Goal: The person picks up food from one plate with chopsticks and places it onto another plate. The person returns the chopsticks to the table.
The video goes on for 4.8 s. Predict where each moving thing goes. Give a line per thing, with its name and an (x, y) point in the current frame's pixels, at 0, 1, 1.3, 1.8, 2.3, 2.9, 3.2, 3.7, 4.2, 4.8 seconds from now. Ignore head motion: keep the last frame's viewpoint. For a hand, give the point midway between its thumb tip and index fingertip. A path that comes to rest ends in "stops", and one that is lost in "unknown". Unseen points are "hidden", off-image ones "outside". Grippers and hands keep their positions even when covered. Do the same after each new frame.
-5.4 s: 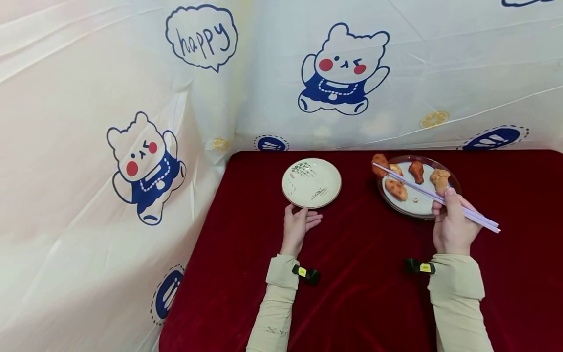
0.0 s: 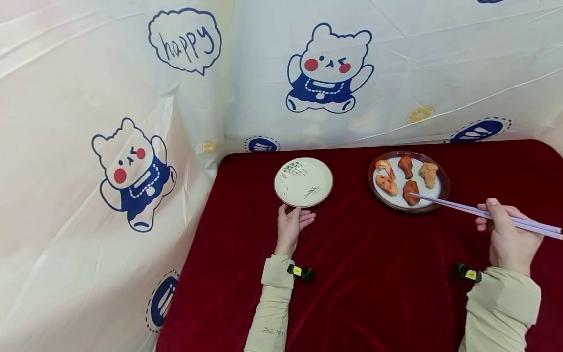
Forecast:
pair of lilac chopsticks: (487, 213) (417, 213) (395, 219) (376, 241) (375, 243) (363, 255) (360, 259) stops
right hand: (481, 200) (403, 204) (381, 219) (354, 245) (353, 249) (351, 262) (352, 271) stops

